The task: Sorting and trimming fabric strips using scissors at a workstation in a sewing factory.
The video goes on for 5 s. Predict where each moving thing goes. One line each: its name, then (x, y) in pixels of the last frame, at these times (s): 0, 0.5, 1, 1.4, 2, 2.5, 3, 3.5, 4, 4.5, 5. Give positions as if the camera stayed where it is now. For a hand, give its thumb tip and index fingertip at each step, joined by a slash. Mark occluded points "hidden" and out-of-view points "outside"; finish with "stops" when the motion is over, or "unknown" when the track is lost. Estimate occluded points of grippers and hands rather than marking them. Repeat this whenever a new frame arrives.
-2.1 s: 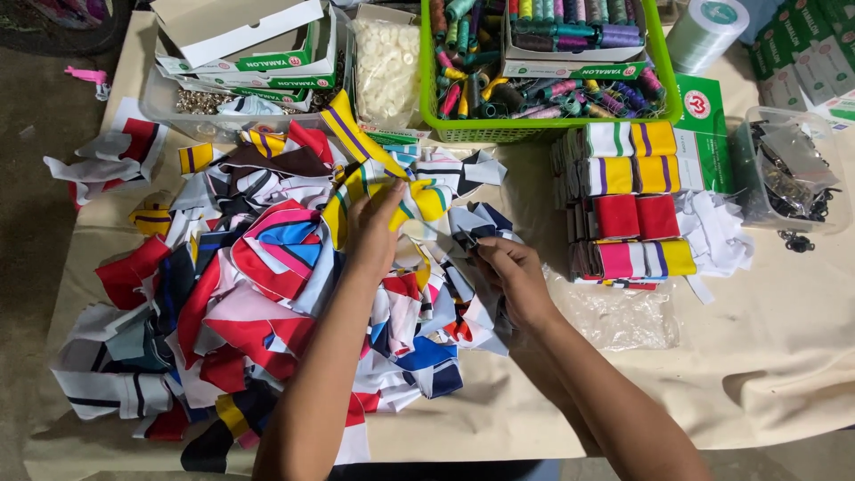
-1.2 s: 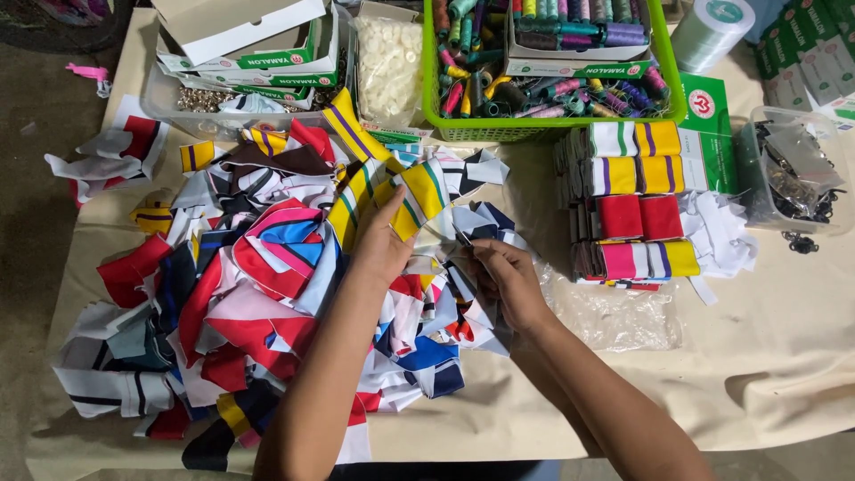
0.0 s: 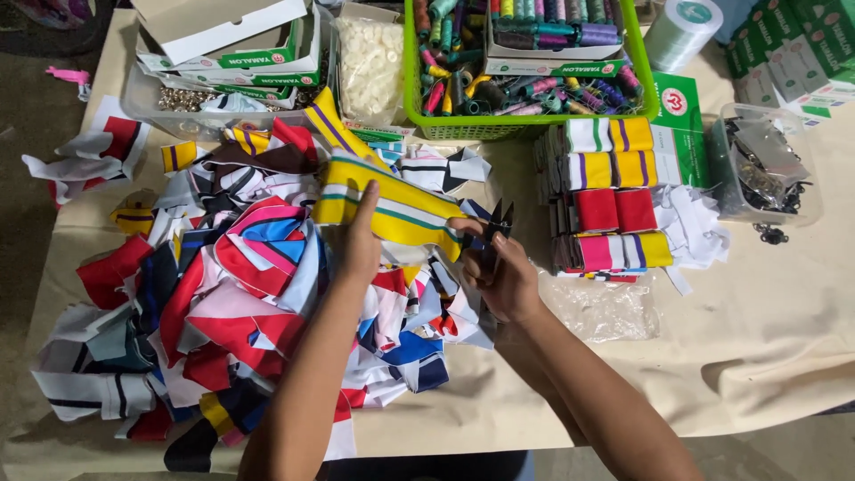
yellow fabric strip with green and white stripes: (390, 210) (417, 197) (418, 208) (405, 208) (393, 194) (404, 196) (414, 199) (414, 200) stops
small black thread snips: (497, 230) (518, 220) (491, 227) (486, 229) (467, 239) (453, 240) stops
left hand: (384, 171)/(371, 183) (402, 196)/(449, 228) (422, 207)/(408, 210) (419, 207)/(404, 210) (413, 200)/(392, 178) (437, 216)/(412, 186) (448, 221)/(417, 193) (447, 223)/(418, 193) (447, 226)/(418, 194) (449, 230)/(422, 199) (453, 232)/(425, 200)
right hand: (496, 238)/(456, 221) (537, 215)/(483, 195) (510, 230)/(449, 218) (496, 241)/(442, 228) (480, 233)/(459, 259) (465, 246)/(445, 247) (464, 242)/(452, 263) (466, 246)/(454, 255) (467, 247)/(451, 243) (466, 247)/(450, 253) (465, 243)/(464, 274)

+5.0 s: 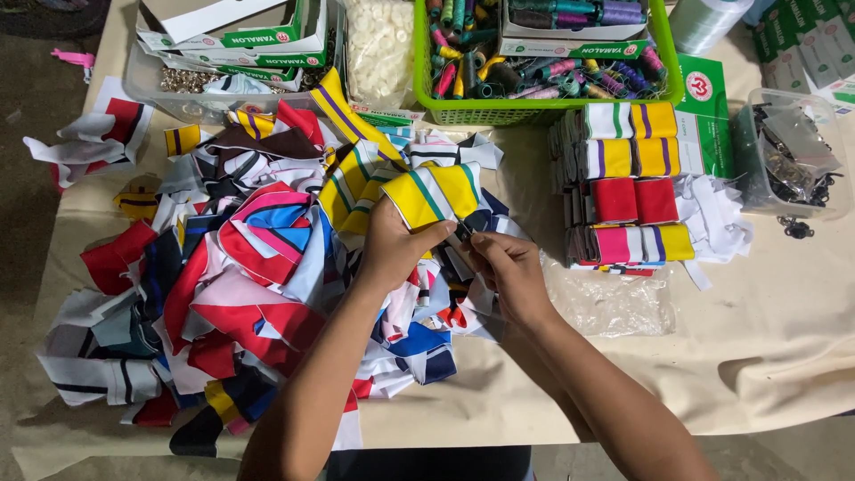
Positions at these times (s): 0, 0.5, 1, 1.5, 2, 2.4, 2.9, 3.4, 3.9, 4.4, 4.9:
yellow fabric strip with green and white stripes: (425, 194) (425, 195) (428, 195) (430, 197) (432, 198) (434, 199) (434, 200) (435, 200) (437, 201) stops
small black thread snips: (465, 232) (467, 234) (469, 234) (471, 235) (472, 236) (475, 236) (476, 237) (477, 237) stops
left hand: (460, 223)/(432, 189) (460, 226)/(433, 190) (464, 226)/(435, 191) (465, 229)/(438, 192) (465, 229)/(438, 194) (467, 232)/(441, 195) (470, 235)/(445, 198) (470, 236)/(447, 201) (474, 239)/(452, 205) (474, 241)/(452, 210) (476, 246)/(458, 213)
right hand: (473, 235)/(472, 267) (476, 238)/(473, 268) (476, 238)/(474, 264) (479, 241)/(478, 268) (478, 241)/(469, 260) (480, 241)/(471, 260) (481, 239)/(479, 262) (482, 240)/(474, 259) (483, 242)/(487, 268) stops

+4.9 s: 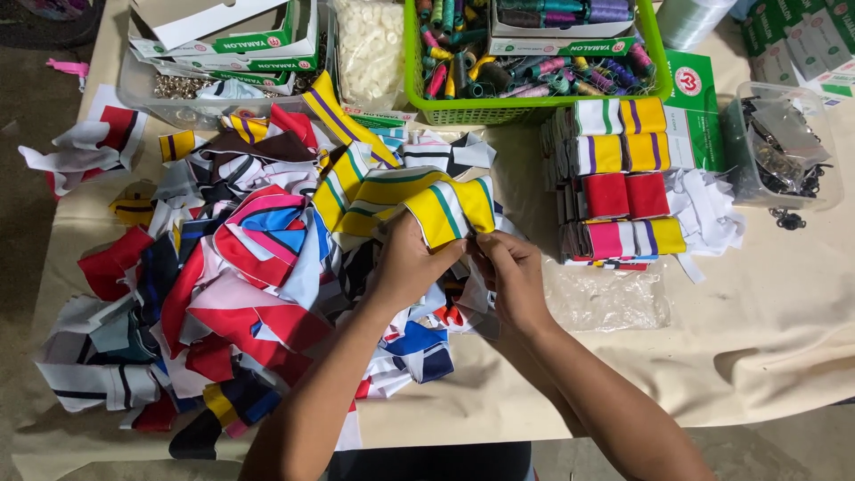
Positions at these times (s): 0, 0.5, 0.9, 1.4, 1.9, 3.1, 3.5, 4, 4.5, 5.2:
yellow fabric strip with green and white stripes: (433, 204) (433, 206) (434, 207) (436, 209) (409, 190) (437, 198) (440, 198) (394, 173) (396, 172) (418, 179)
small black thread snips: (474, 238) (475, 239) (476, 239) (477, 240) (506, 216) (507, 172) (505, 183) (458, 204) (450, 210) (459, 212)
left hand: (468, 245)/(450, 212) (470, 246)/(451, 213) (472, 246)/(449, 214) (467, 251)/(455, 220) (434, 212)/(419, 197) (423, 177)/(442, 186) (454, 198)/(451, 188) (427, 188)/(405, 163) (432, 189)/(406, 157) (444, 205)/(423, 171)
right hand: (475, 236)/(480, 265) (477, 236)/(482, 264) (480, 237)/(480, 262) (481, 238)/(485, 264) (508, 218)/(491, 216) (476, 191)/(475, 197) (470, 196)/(469, 198) (473, 198)/(452, 224) (465, 214)/(447, 230) (470, 216)/(452, 226)

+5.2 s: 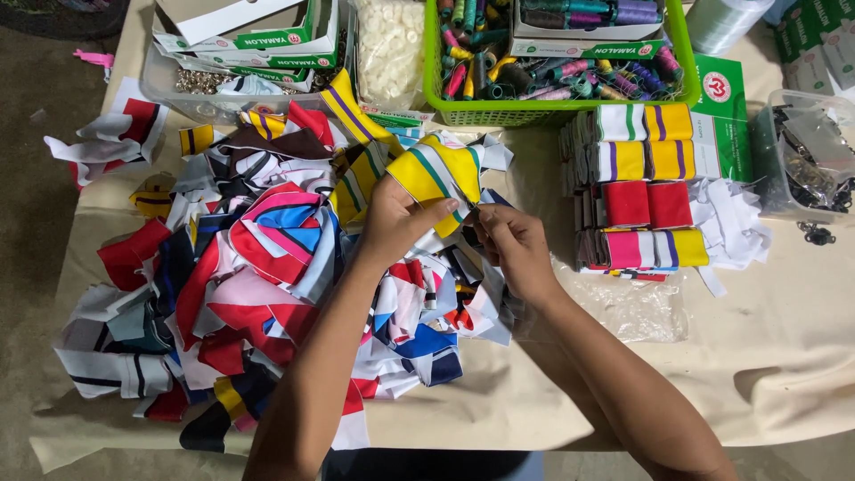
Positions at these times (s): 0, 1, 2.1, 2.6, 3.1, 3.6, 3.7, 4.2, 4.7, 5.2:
yellow fabric strip with green and white stripes: (434, 178) (430, 175) (438, 182) (441, 183) (441, 183) (445, 185) (446, 185) (450, 189) stops
left hand: (460, 205)/(440, 170) (459, 196)/(441, 165) (463, 206)/(443, 170) (466, 211)/(446, 171) (469, 211)/(449, 169) (475, 216)/(454, 173) (474, 216)/(453, 173) (480, 219)/(461, 177) (482, 222)/(462, 180) (483, 225)/(465, 182)
right hand: (486, 217)/(467, 226) (481, 213)/(486, 246) (484, 208)/(489, 246) (485, 208)/(489, 243) (487, 210)/(493, 246) (486, 205)/(497, 247) (488, 205)/(499, 247) (490, 208)/(497, 244) stops

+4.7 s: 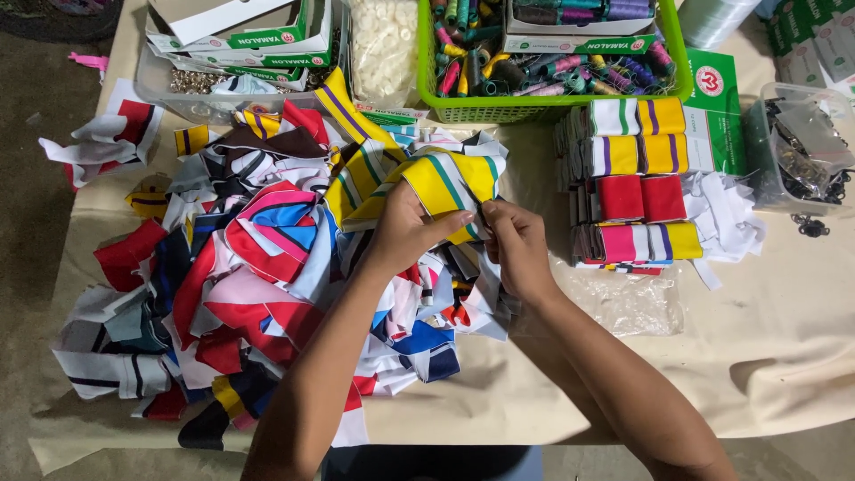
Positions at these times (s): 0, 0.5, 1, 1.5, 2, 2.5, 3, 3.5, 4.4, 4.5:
yellow fabric strip with green and white stripes: (446, 187) (449, 188) (446, 185) (446, 190) (443, 200) (397, 171) (418, 176) (437, 186) stops
small black thread snips: (481, 211) (484, 212) (482, 211) (534, 171) (513, 190) (473, 205) (469, 207) (474, 214) stops
left hand: (477, 219)/(457, 177) (478, 222)/(460, 180) (476, 221)/(457, 177) (469, 229)/(457, 184) (473, 209)/(465, 192) (430, 176)/(412, 159) (446, 201)/(418, 167) (467, 211)/(444, 175) stops
right hand: (487, 206)/(492, 237) (487, 203)/(492, 236) (487, 204)/(489, 237) (524, 180)/(507, 175) (489, 205)/(483, 197) (484, 195)/(471, 213) (474, 191)/(471, 241) (477, 197)/(467, 241) (477, 197)/(459, 227) (475, 197)/(459, 225)

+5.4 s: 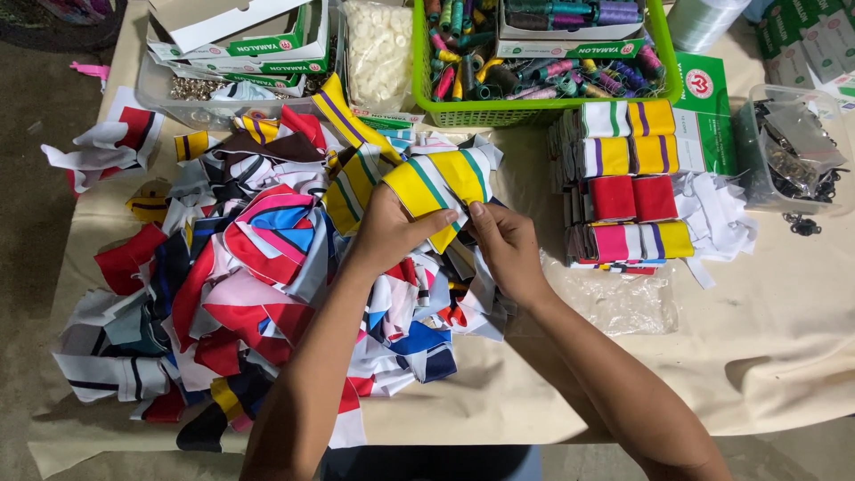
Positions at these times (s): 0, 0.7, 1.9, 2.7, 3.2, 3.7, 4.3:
small black thread snips: (470, 215) (472, 216) (472, 216) (476, 217) (477, 219) (489, 199) (502, 189)
left hand: (465, 216)/(439, 179) (472, 219)/(445, 182) (475, 226)/(450, 188) (475, 230)/(454, 194) (478, 229)/(454, 192) (469, 210)/(453, 173) (470, 232)/(449, 200)
right hand: (473, 201)/(461, 238) (473, 196)/(469, 245) (474, 192)/(472, 244) (479, 193)/(467, 239) (478, 190)/(470, 236) (507, 195)/(482, 219) (480, 215)/(472, 207)

